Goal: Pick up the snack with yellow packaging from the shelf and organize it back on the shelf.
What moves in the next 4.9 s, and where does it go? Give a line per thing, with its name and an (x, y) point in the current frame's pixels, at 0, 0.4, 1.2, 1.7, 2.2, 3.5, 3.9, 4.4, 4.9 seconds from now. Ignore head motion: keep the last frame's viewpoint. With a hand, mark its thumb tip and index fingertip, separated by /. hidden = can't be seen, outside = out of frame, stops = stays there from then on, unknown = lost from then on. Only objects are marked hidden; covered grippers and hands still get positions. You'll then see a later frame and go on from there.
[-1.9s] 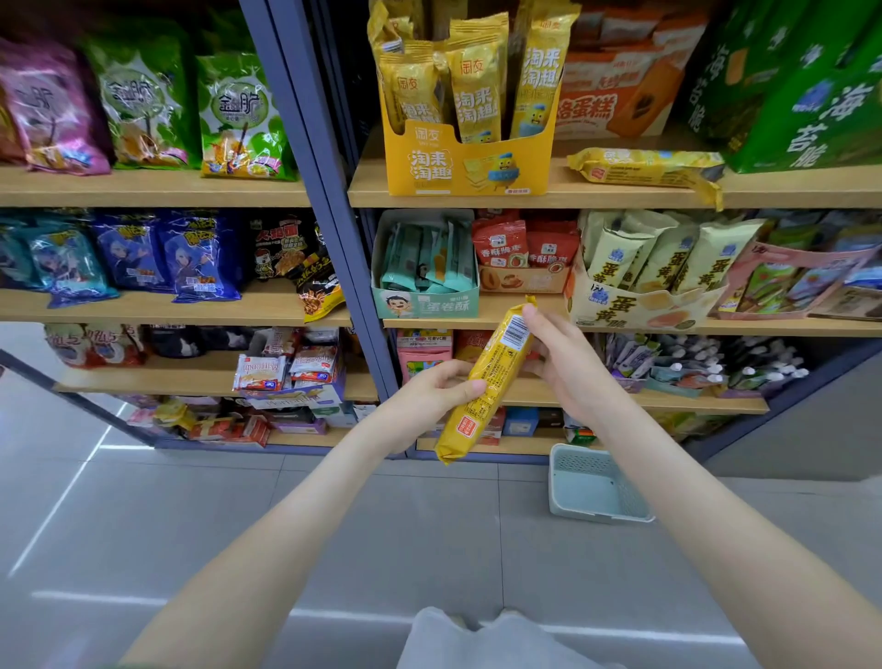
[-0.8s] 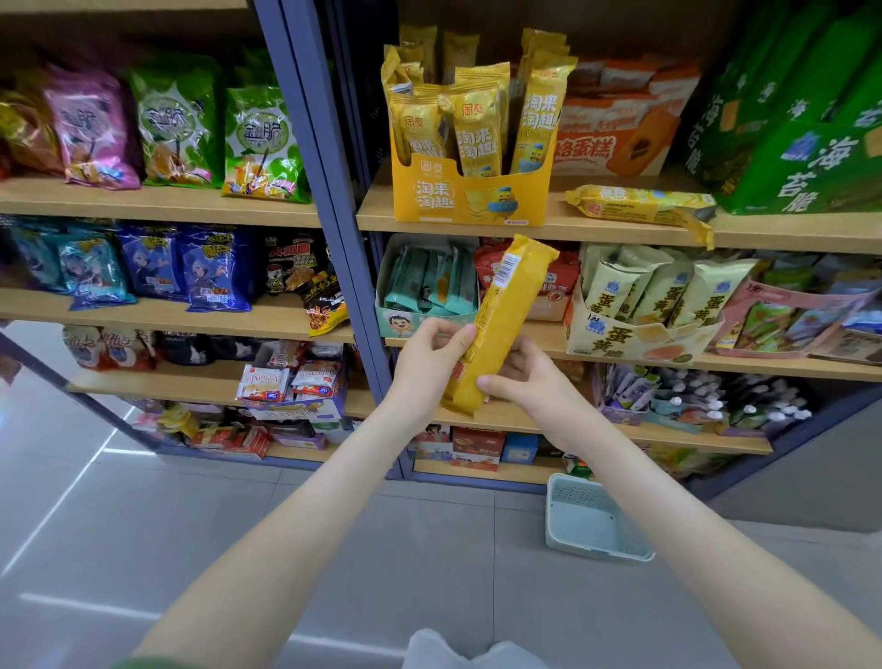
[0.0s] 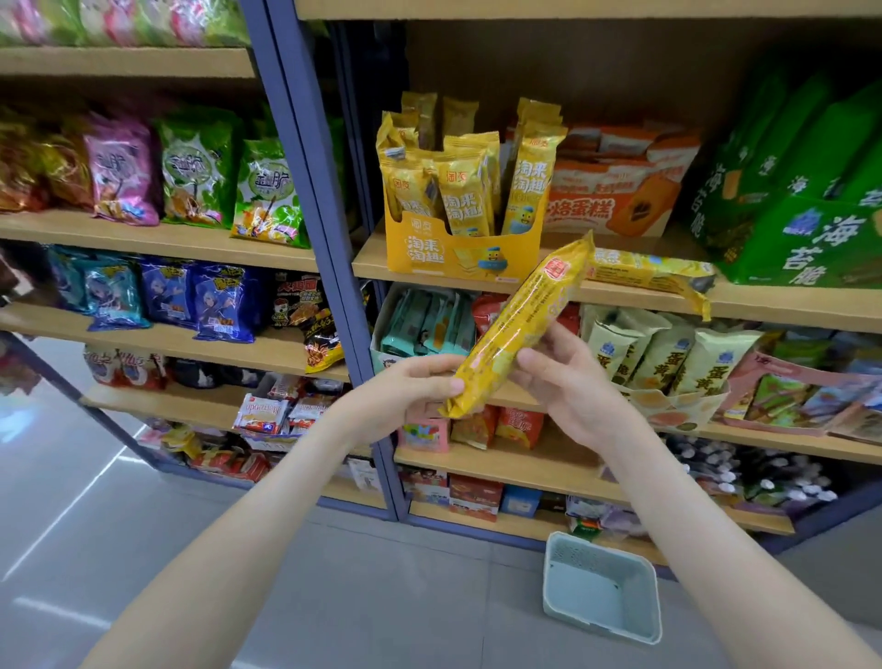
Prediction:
yellow snack packet: (521, 326) (657, 129) (488, 104) (436, 102) (448, 91) (486, 89) (469, 115) (445, 94) (437, 126)
left hand: (469, 385)/(483, 367) (431, 195)/(421, 158) (462, 197)/(459, 152) (464, 191)/(460, 150) (459, 191)/(453, 149) (445, 198)/(446, 147) (451, 197)/(455, 150) (460, 198)/(460, 146) (452, 188)/(442, 117)
right hand: (510, 350)/(500, 322) (594, 134)/(641, 112) (492, 128)/(502, 142) (483, 117)/(472, 94) (445, 103)/(449, 75) (502, 74)/(503, 38) (475, 120)/(468, 93) (462, 92)/(453, 55) (439, 119)/(431, 115)

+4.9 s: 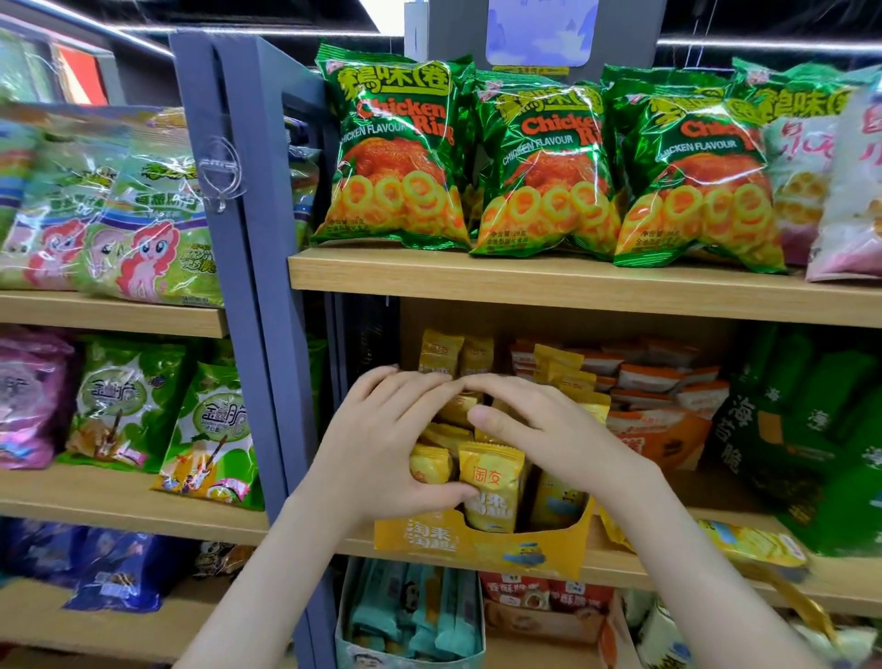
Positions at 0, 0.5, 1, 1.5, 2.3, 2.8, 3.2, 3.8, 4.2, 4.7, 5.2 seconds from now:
yellow snack packet: (462, 407) (484, 375) (474, 385) (474, 385) hidden hidden hidden hidden hidden hidden hidden
yellow snack packet: hidden hidden hidden hidden hidden (489, 371) (527, 378) (751, 539) outside outside outside
yellow cardboard display box: (482, 541) (482, 541) (482, 541) (482, 541) (495, 536) (488, 527) (486, 531) (433, 560) (477, 528) stops
left hand: (480, 480)/(459, 380) (462, 456)/(385, 395) (459, 441)/(429, 370) (542, 519)/(489, 448) (504, 474)/(451, 399) (502, 463)/(491, 408) (495, 451)/(490, 406) (659, 550)/(635, 475) outside outside outside
right hand: (469, 408)/(446, 379) (492, 350)/(488, 337) (504, 360)/(494, 342) (519, 394)/(521, 368) (511, 414)/(507, 395) (484, 390)/(506, 343) (529, 386)/(541, 344) (750, 557)/(858, 545) outside outside outside

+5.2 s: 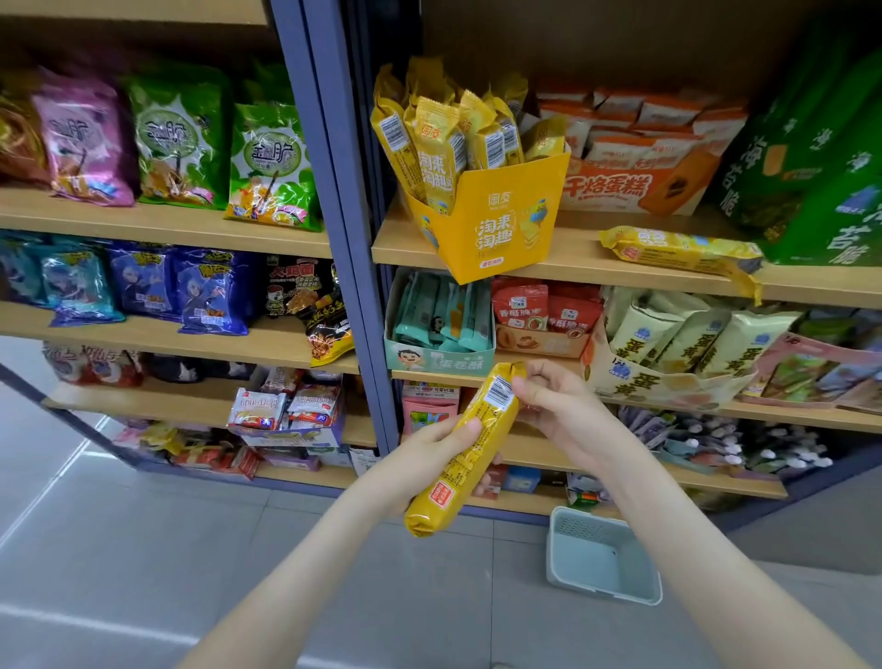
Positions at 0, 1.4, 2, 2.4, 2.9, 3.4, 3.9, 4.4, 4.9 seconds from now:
yellow snack packet: (466, 450) (445, 393) (475, 400) (487, 399) (506, 410) (536, 386) (588, 300) (609, 148) (501, 75)
left hand: (482, 422)/(494, 429) (440, 377)/(444, 382) (455, 384)/(476, 384) (493, 384)/(477, 377) (498, 382)/(475, 369) (517, 350)/(534, 348) (599, 312)/(590, 273) (526, 68)/(523, 56) (532, 24)/(521, 38)
right hand: (508, 384)/(508, 379) (486, 439)/(480, 374) (521, 399)/(506, 370) (488, 427)/(494, 357) (500, 416)/(509, 368) (532, 378)/(527, 337) (569, 311)/(589, 261) (607, 134)/(616, 99) (510, 125)/(513, 41)

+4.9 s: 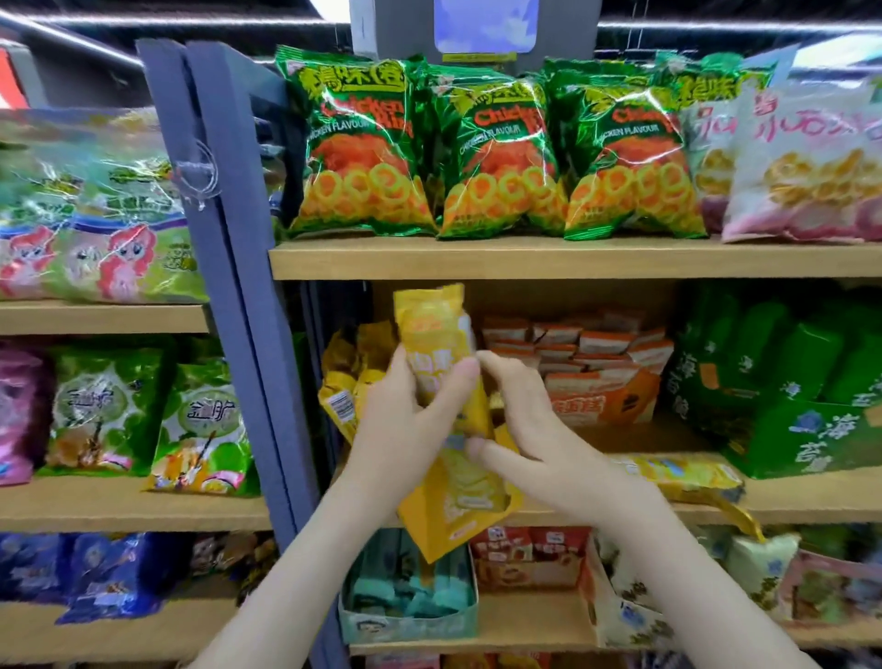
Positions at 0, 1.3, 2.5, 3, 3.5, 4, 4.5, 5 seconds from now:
yellow snack packet: (449, 393) (367, 337) (462, 356) (454, 357) (417, 347) (416, 349) (416, 349) hidden
yellow snack packet: hidden hidden hidden hidden hidden (453, 421) (524, 351) (597, 642)
left hand: (476, 359)/(465, 352) (365, 299)/(368, 280) (458, 362)/(478, 344) (454, 385)/(427, 364) (443, 414)/(425, 368) (439, 441)/(396, 387) (451, 442)/(413, 386) (644, 646)/(575, 518)
right hand: (465, 431)/(458, 356) (464, 336)/(455, 328) (472, 407)/(470, 334) (453, 379)/(456, 349) (433, 373)/(438, 363) (438, 447)/(422, 402) (545, 343)/(548, 310) (603, 567)/(590, 569)

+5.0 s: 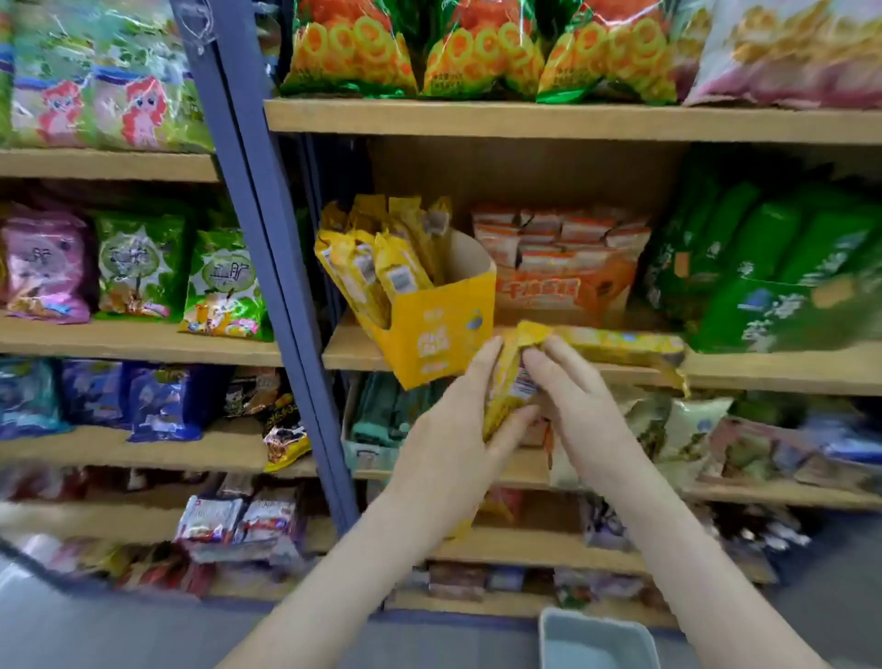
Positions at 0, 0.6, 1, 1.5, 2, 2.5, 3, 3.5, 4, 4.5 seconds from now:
yellow snack packet: (504, 400) (439, 630) (418, 634) (414, 600) (415, 589) (400, 594) (415, 590) (382, 490) (396, 502) (392, 504)
left hand: (539, 406)/(504, 325) (486, 586)/(467, 555) (455, 606)/(434, 577) (424, 545)/(439, 539) (435, 548)/(448, 536) (418, 547)/(435, 532) (435, 545)/(443, 526) (337, 493)/(368, 485) (384, 495)/(397, 497) (400, 496)/(419, 503)
right hand: (515, 351)/(503, 348) (489, 536)/(476, 521) (447, 524)/(459, 540) (456, 523)/(447, 499) (469, 514)/(456, 504) (454, 518)/(430, 504) (453, 502)/(450, 496) (430, 532)/(438, 504) (435, 537)/(429, 481) (457, 555)/(416, 526)

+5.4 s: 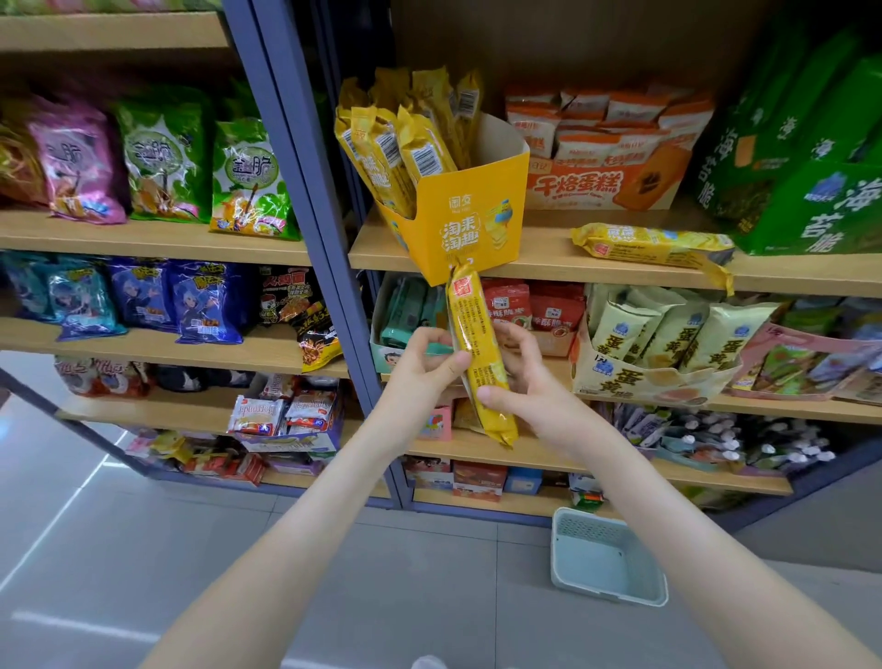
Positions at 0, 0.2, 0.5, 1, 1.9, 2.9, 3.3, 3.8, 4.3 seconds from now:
yellow snack packet: (481, 355) (483, 345) (490, 304) (559, 69) (436, 138) (456, 156) stops
yellow snack packet: hidden hidden hidden hidden (344, 120) (366, 386) (393, 391) (419, 412) (423, 411)
left hand: (466, 351)/(459, 338) (470, 337)/(472, 323) (465, 295)/(459, 300) (417, 167)/(387, 133) (319, 96)/(289, 88) (411, 387)/(403, 349) (435, 397)/(434, 371) (454, 365)/(464, 371) (461, 363)/(468, 379)
right hand: (470, 391)/(488, 326) (488, 370)/(476, 317) (497, 297)/(485, 258) (508, 72)/(571, 23) (441, 160)/(431, 112) (429, 364)/(433, 363) (463, 384)/(463, 377) (458, 351)/(453, 342) (475, 361)/(465, 351)

